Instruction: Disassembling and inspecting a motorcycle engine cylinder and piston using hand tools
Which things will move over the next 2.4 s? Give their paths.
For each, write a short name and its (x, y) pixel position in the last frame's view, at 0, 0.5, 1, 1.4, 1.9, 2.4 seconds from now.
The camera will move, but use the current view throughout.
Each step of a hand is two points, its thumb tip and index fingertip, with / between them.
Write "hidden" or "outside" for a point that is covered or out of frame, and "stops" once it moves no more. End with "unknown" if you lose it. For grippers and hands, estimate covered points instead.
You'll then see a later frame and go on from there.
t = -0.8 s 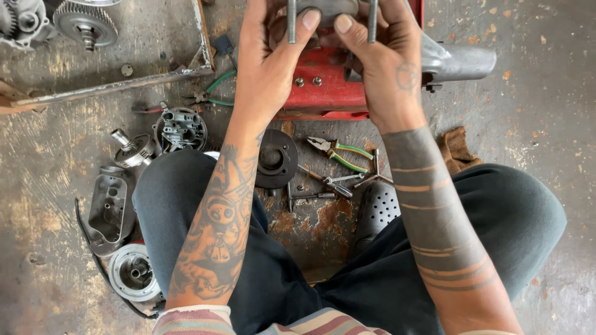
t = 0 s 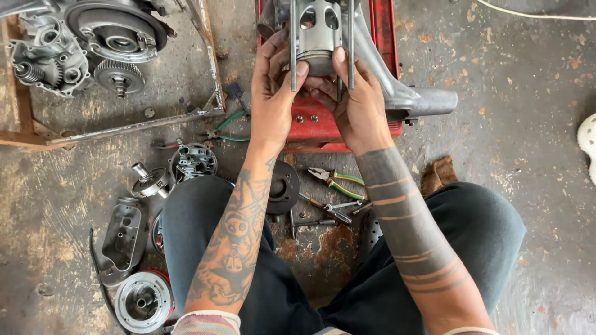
left hand: (303, 69)/(289, 33) (304, 70)/(292, 40) (307, 77)/(301, 49) (311, 94)/(306, 69) (320, 108)/(312, 87) (298, 92)/(298, 72)
right hand: (343, 55)/(330, 55) (344, 55)/(333, 55) (357, 62)/(333, 61) (379, 95)/(364, 81) (430, 109)/(401, 97) (483, 96)/(454, 87)

